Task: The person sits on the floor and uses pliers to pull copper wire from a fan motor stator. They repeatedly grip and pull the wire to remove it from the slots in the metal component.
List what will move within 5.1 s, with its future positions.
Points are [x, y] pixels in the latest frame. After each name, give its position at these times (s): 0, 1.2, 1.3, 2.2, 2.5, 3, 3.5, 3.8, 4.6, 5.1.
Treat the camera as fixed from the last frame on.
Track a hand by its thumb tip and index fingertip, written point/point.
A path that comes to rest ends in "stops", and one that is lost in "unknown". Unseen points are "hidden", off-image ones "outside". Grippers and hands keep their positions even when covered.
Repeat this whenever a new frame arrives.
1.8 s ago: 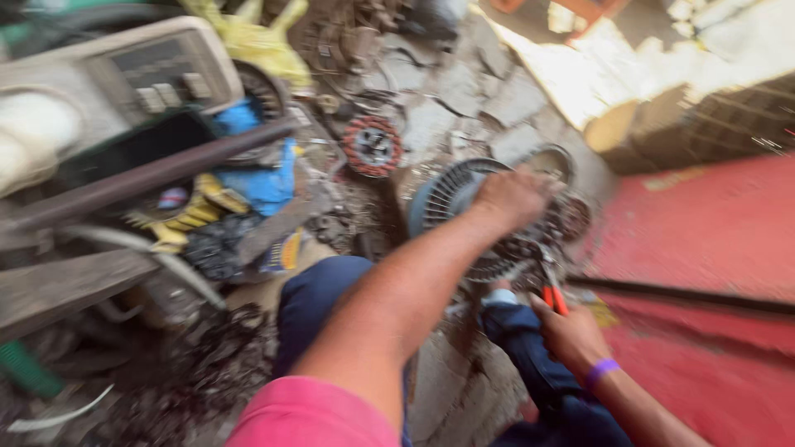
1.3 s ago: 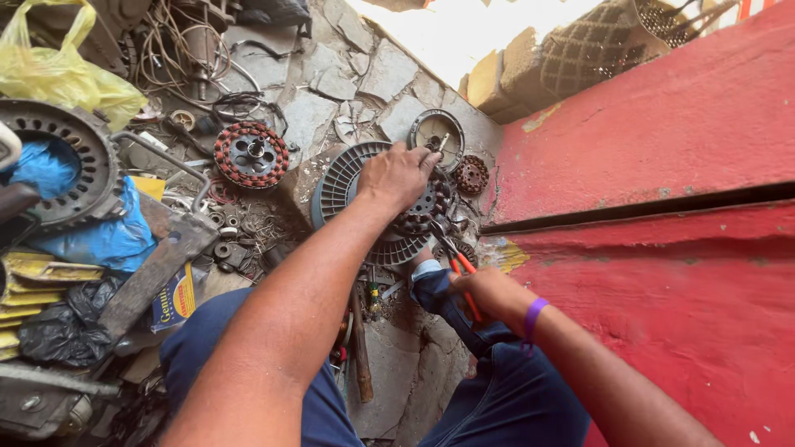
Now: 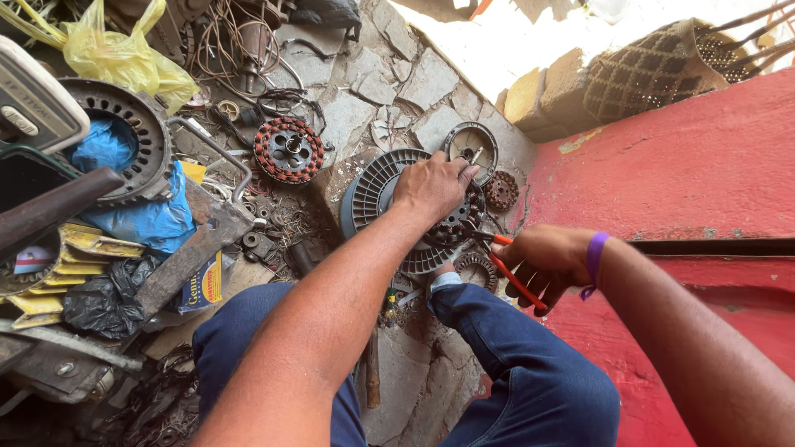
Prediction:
orange-handled pliers: [501, 252] [476, 297] [474, 304] [459, 284] [460, 281] [458, 283] [478, 283] [464, 280] [478, 277] [453, 325]
fan stator with dark copper windings: [451, 211] [464, 233] [463, 235] [447, 210] [445, 210] [445, 211] [445, 211] [444, 211] [446, 209] [450, 214]
left hand: [476, 169]/[460, 170] [500, 208]/[483, 200] [499, 211]/[483, 201] [470, 170]/[454, 164] [469, 170]/[454, 164] [468, 170]/[453, 167] [471, 170]/[454, 167] [472, 170]/[456, 169] [474, 169]/[459, 166] [457, 175]/[465, 166]
right hand: [494, 250]/[504, 280] [469, 321]/[468, 333] [467, 322]/[462, 330] [457, 318]/[443, 308] [454, 310]/[445, 310] [441, 293]/[446, 316] [469, 288]/[472, 313] [448, 292]/[460, 313] [472, 279]/[472, 301] [447, 333]/[447, 349]

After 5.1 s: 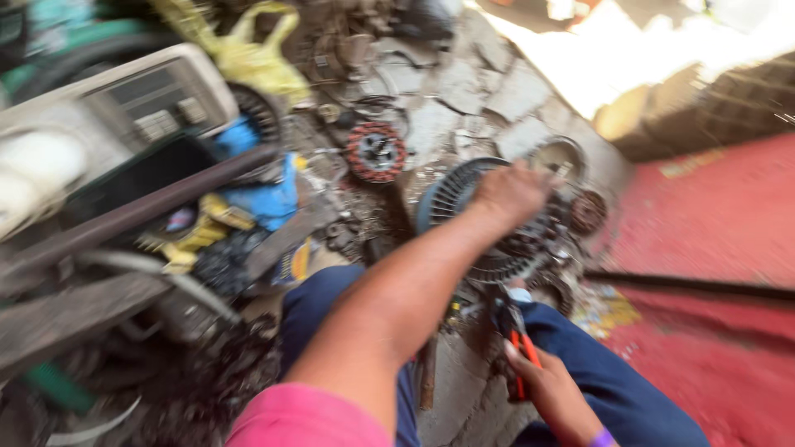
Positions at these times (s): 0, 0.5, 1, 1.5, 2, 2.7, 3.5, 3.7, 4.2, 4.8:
orange-handled pliers: [520, 340] [506, 318] [500, 321] [500, 324] [514, 315] [516, 299] [526, 292] [524, 289] [506, 298] [502, 297]
fan stator with dark copper windings: [530, 227] [530, 216] [532, 215] [530, 214] [519, 219] [520, 214] [530, 216] [524, 215] stops
left hand: [543, 187]/[554, 179] [533, 167]/[512, 165] [548, 172]/[522, 166] [549, 178]/[519, 169] [527, 185]/[517, 168] [538, 179]/[522, 167] [526, 184]/[523, 169] [528, 179]/[521, 166] [538, 180]/[524, 173] [537, 178]/[520, 171]
right hand: [512, 348]/[510, 364] [495, 332]/[495, 340] [490, 335]/[495, 330] [490, 336]/[498, 327] [502, 327]/[495, 342] [506, 303]/[491, 312] [524, 299]/[504, 312] [525, 299]/[501, 316] [486, 295]/[487, 321] [483, 295]/[482, 320]

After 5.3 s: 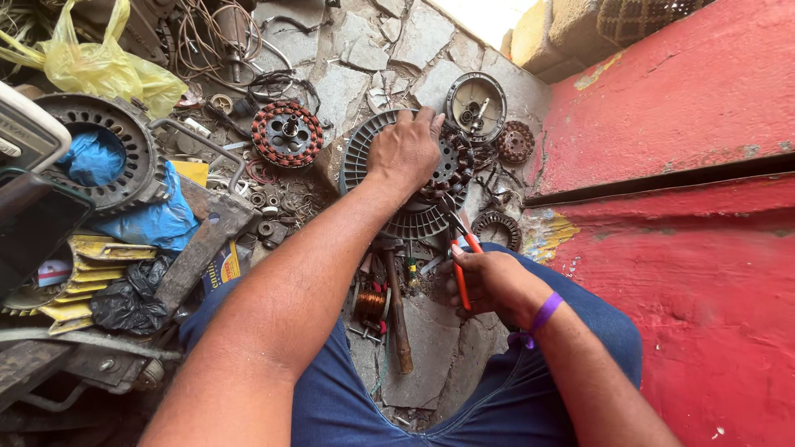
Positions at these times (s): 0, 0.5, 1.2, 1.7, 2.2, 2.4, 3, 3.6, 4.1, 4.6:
orange-handled pliers: [461, 241] [457, 243] [454, 233] [461, 259] [450, 261] [449, 257] [461, 242] [454, 246] stops
left hand: [436, 121]/[425, 113] [438, 117]/[425, 114] [440, 120]/[428, 111] [437, 120]/[425, 116] [419, 118]/[396, 105] [434, 105]/[407, 105] [452, 119]/[421, 97] [441, 118]/[425, 106] [436, 124]/[420, 109] [436, 128]/[417, 111]
right hand: [460, 254]/[442, 275] [455, 246]/[437, 271] [435, 249]/[452, 271] [448, 271]/[456, 295] [441, 290]/[435, 274] [436, 282]/[435, 273] [455, 262]/[448, 250] [448, 253]/[435, 267] [444, 247]/[431, 261] [439, 245]/[441, 270]

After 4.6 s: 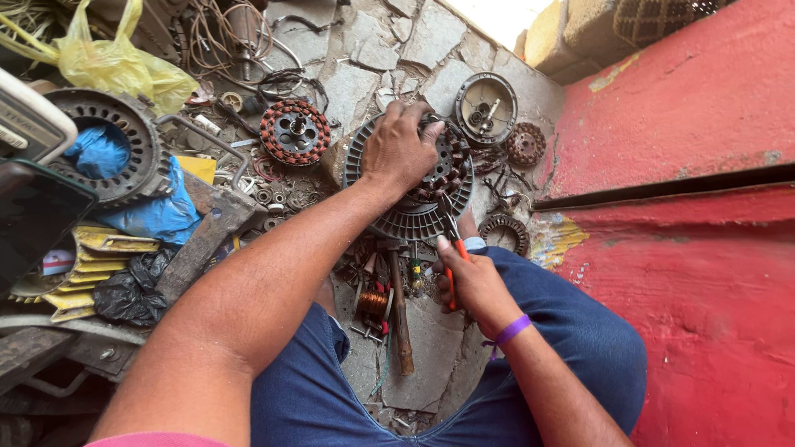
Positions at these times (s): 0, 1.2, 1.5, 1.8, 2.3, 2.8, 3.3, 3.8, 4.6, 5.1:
orange-handled pliers: [453, 243] [451, 253] [447, 255] [454, 250] [463, 254] [461, 252] [455, 248] [463, 250] [473, 239] [458, 262]
fan stator with dark copper windings: [432, 160] [439, 173] [441, 173] [437, 167] [439, 170] [437, 173] [434, 168] [439, 172] [454, 169] [444, 155]
left hand: [439, 127]/[421, 109] [452, 136]/[435, 116] [452, 138]/[436, 119] [445, 134]/[429, 114] [450, 137]/[436, 116] [448, 140]/[435, 117] [442, 134]/[426, 115] [447, 140]/[434, 119] [458, 137]/[446, 115] [424, 128]/[411, 108]
right hand: [439, 246]/[441, 271] [431, 260]/[443, 284] [425, 259]/[434, 282] [438, 264]/[442, 281] [460, 267]/[453, 285] [462, 272]/[465, 280] [448, 259]/[439, 272] [462, 260]/[448, 273] [460, 252]/[461, 267] [447, 265]/[452, 282]

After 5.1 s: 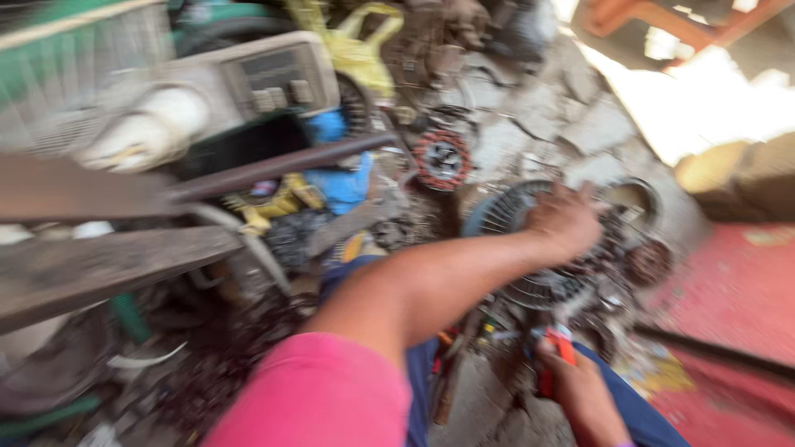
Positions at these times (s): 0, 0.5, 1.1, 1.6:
orange-handled pliers: [555, 345] [577, 336] stops
left hand: [579, 209]/[571, 187] [609, 218]/[597, 194] [599, 220]/[599, 199] [598, 224]/[598, 198]
right hand: [543, 343]/[540, 361] [564, 343]/[550, 355] [570, 337]/[553, 350] [573, 338]/[561, 358]

